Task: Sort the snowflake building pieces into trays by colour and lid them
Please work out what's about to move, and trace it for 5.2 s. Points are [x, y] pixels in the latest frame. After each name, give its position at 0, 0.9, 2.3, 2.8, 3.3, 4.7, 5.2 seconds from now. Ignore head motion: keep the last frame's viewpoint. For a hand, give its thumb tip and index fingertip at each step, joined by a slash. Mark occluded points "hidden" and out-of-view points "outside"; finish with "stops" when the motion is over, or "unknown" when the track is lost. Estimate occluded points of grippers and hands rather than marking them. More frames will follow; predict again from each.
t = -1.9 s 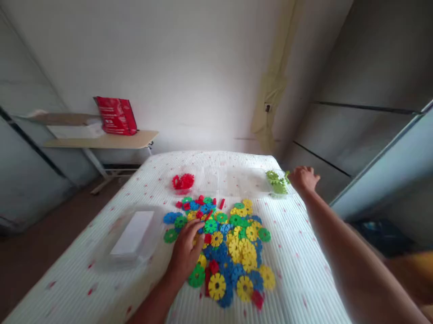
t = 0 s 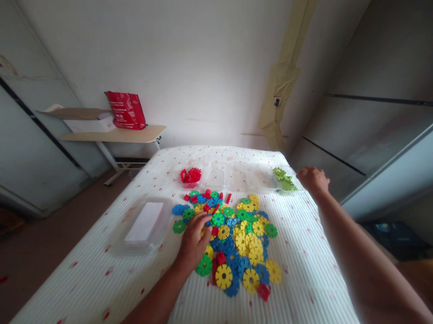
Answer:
pile of mixed-colour snowflake pieces: [235, 238] [232, 243] [220, 230] [223, 233] stops
small red building pieces: hidden hidden hidden hidden hidden [210, 203] [201, 201]
left hand: [209, 227]/[212, 219] [220, 247]/[223, 220] [215, 238]/[212, 216] [213, 204]/[208, 194] [224, 202]/[217, 195] [212, 214]/[213, 207] [200, 207]/[208, 196]
right hand: [302, 173]/[300, 175] [242, 232]/[240, 211] [233, 235]/[232, 214] [244, 217]/[243, 202] [240, 218]/[237, 204] [245, 212]/[241, 205] [246, 211]/[241, 205]

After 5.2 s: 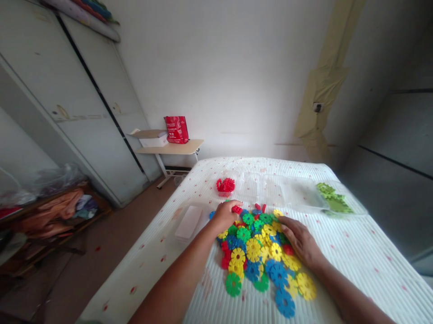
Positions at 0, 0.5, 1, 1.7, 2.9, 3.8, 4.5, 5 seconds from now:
small red building pieces: [236, 210] [229, 184] [228, 185] hidden hidden hidden hidden hidden
yellow snowflake pieces: hidden hidden [292, 230] [294, 227] [280, 212] [281, 216] [296, 206] [305, 205]
left hand: [235, 216]/[242, 206] [225, 181]/[228, 169] [220, 226]/[227, 224] [231, 236]/[236, 232] [232, 235]/[236, 234] stops
right hand: [284, 228]/[278, 221] [284, 227]/[278, 221] [299, 224]/[292, 218] [296, 231]/[295, 224] [280, 216]/[282, 209] [282, 221]/[282, 214] [294, 210]/[297, 201] [306, 206]/[302, 204]

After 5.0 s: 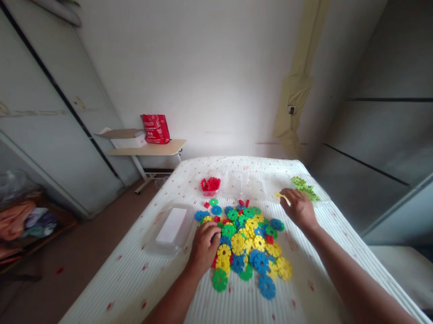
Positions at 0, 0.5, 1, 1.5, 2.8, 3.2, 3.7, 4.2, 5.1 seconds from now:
blue snowflake pieces: [202, 216] [202, 216] [204, 211] [207, 212] [222, 191] [233, 191] stops
left hand: [217, 234]/[222, 232] [210, 228]/[216, 224] [200, 215]/[207, 216] [203, 217]/[210, 212] [222, 197]/[225, 189] [235, 185]/[236, 177] [219, 224]/[226, 223] [217, 231]/[220, 228] [216, 230]/[220, 229]
right hand: [283, 198]/[280, 196] [281, 219]/[281, 222] [282, 218]/[281, 222] [282, 218]/[281, 221] [282, 217]/[281, 221] [283, 217]/[281, 221] [283, 217]/[281, 221] [284, 217]/[281, 220] [284, 231]/[277, 219]

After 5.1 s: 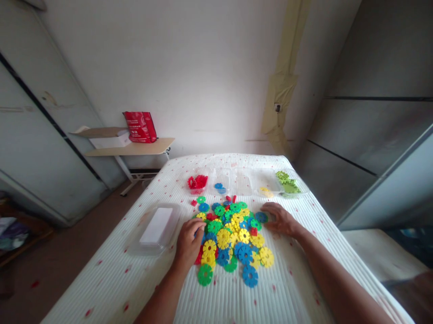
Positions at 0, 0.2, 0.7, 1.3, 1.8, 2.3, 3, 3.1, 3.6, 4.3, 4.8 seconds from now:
green snowflake pieces: hidden [264, 219] [273, 211] [255, 223] [260, 216] [247, 179] [242, 186] stops
green snowflake pieces: hidden hidden hidden hidden hidden [240, 206] [240, 206] [241, 206] [246, 209] [249, 202] [237, 205]
right hand: [268, 223]/[261, 212] [265, 222]/[261, 215] [276, 217]/[271, 208] [258, 232]/[250, 221] [262, 221]/[259, 218] [248, 182]/[249, 173] [249, 210]/[236, 204] [249, 209]/[236, 205] [252, 214]/[240, 208] [248, 208]/[248, 203] [237, 210]/[235, 204]

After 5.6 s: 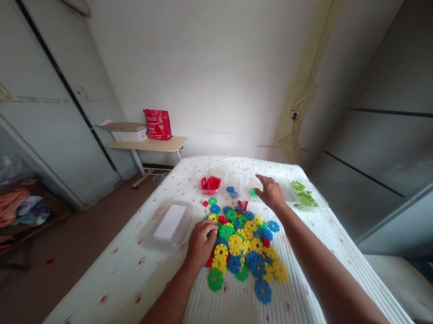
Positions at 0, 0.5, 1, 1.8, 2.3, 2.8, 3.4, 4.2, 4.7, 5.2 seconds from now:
blue snowflake pieces: [215, 210] [215, 210] [218, 208] [218, 209] [229, 203] [252, 213] [249, 213] [250, 211] [235, 179] [234, 187]
left hand: [213, 230]/[218, 230] [210, 222]/[216, 220] [220, 213]/[216, 206] [218, 213]/[215, 208] [230, 209]/[228, 201] [250, 218]/[254, 213] [247, 217]/[251, 211] [249, 216]/[255, 211] [236, 185]/[238, 175] [227, 216]/[231, 216]
right hand: [257, 188]/[255, 176] [282, 226]/[277, 226] [280, 222]/[276, 224] stops

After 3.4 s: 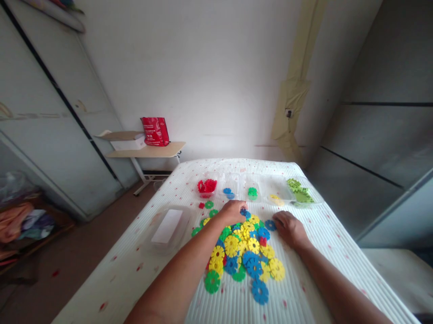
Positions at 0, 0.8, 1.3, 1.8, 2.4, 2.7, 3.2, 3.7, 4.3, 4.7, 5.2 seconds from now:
blue snowflake pieces: [245, 213] [246, 212] [229, 181] [229, 189] stops
yellow snowflake pieces: hidden hidden hidden hidden [255, 219] [255, 219] [254, 219] [249, 225] [267, 202] [273, 198] [273, 198]
left hand: [243, 218]/[247, 211] [246, 217]/[251, 211] [230, 187]/[232, 177] [221, 218]/[226, 218] [207, 233]/[212, 231] stops
right hand: [276, 219]/[274, 223] [276, 219]/[273, 222] [276, 219]/[274, 223] [276, 220]/[273, 223] [276, 220]/[273, 223] [272, 220]/[267, 216] [256, 223]/[250, 215] [250, 229]/[244, 221] [264, 206]/[262, 199] [276, 194]/[276, 189] [278, 221]/[280, 227]

